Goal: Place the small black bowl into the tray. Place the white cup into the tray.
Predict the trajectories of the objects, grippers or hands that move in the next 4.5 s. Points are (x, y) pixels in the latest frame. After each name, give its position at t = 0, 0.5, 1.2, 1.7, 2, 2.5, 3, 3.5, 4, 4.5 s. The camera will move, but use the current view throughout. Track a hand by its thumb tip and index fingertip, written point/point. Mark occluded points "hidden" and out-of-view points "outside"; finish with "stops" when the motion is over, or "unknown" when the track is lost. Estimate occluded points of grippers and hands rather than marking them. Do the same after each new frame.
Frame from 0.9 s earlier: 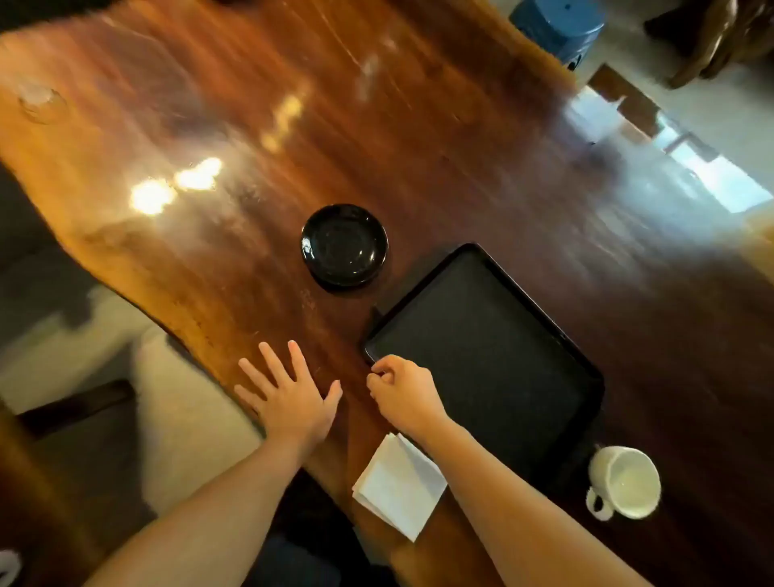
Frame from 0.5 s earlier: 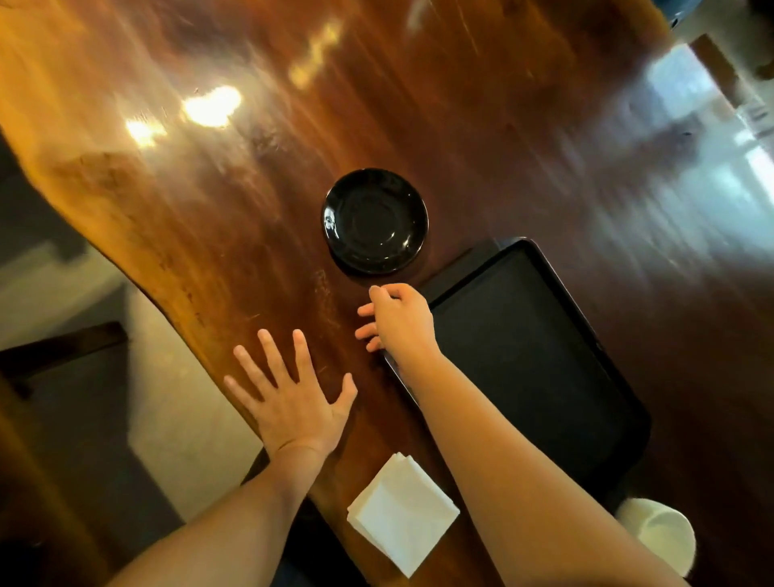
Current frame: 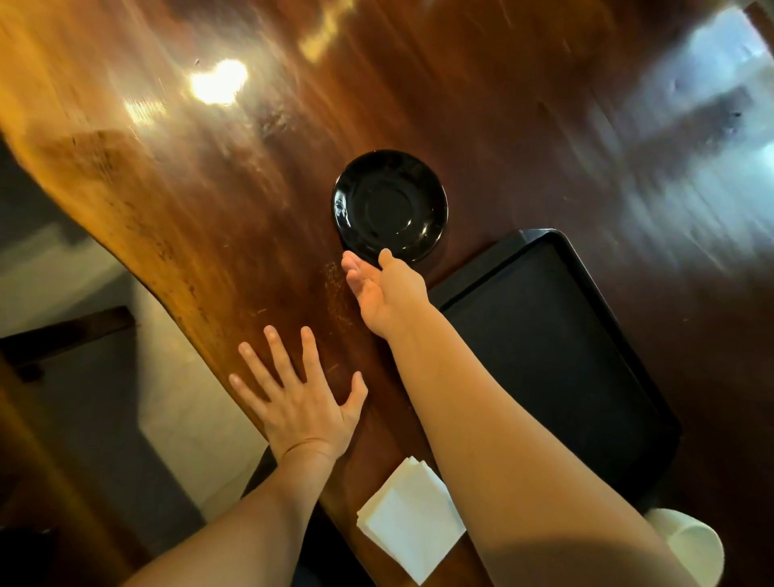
small black bowl: (391, 207) (416, 249) (546, 320) (540, 322) stops
white cup: (692, 546) (692, 546) (692, 546) (692, 546) (692, 546) (692, 546) (686, 554) (723, 548) (656, 455) (641, 444)
left hand: (353, 372)/(296, 330) (349, 373)/(295, 333) (348, 371)/(294, 333) (344, 371)/(303, 334) (364, 382)/(326, 346) (380, 393)/(337, 355) stops
right hand: (378, 258)/(375, 255) (424, 304)/(406, 306) (528, 357)/(513, 354) (521, 396)/(510, 382) (586, 527)/(574, 507) outside/(629, 584) (665, 564)/(623, 547) (701, 577)/(670, 551) (639, 480)/(612, 473) (614, 461)/(591, 460)

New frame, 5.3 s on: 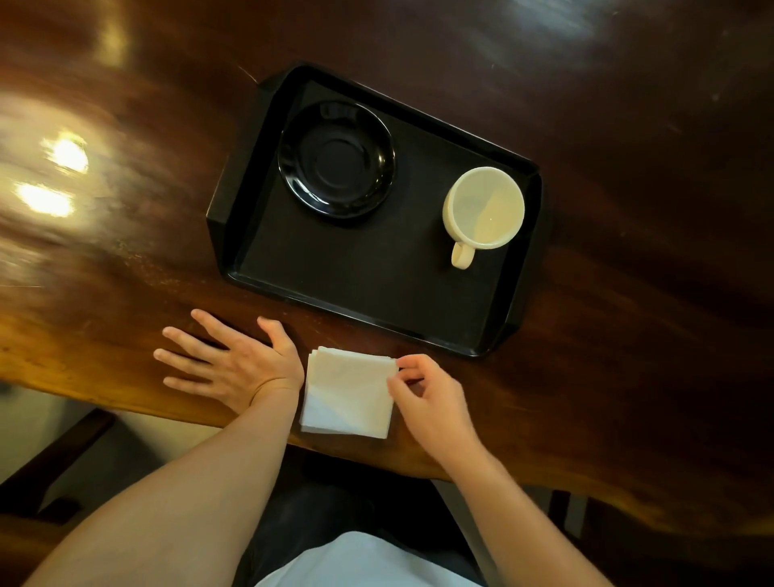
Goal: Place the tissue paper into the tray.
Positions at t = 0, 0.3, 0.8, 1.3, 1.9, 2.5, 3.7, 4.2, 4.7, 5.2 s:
small black bowl: (336, 160) (336, 160) (336, 160) (336, 160) (336, 160) (336, 160) (336, 152) (333, 128) stops
white cup: (484, 208) (484, 208) (484, 208) (484, 208) (483, 206) (519, 180) stops
folded white tissue paper: (350, 392) (344, 394) (382, 329) (382, 275) (382, 275) (382, 275) (382, 275) (382, 275) (382, 275) (409, 258)
right hand: (388, 375)/(392, 359) (360, 391)/(391, 358) (409, 329)/(410, 302) (430, 292)/(445, 277) (456, 249)/(451, 253) (494, 218)/(493, 227) (335, 212)/(337, 217) (341, 196)/(334, 196) (423, 263)/(420, 232) (449, 273)/(450, 268)

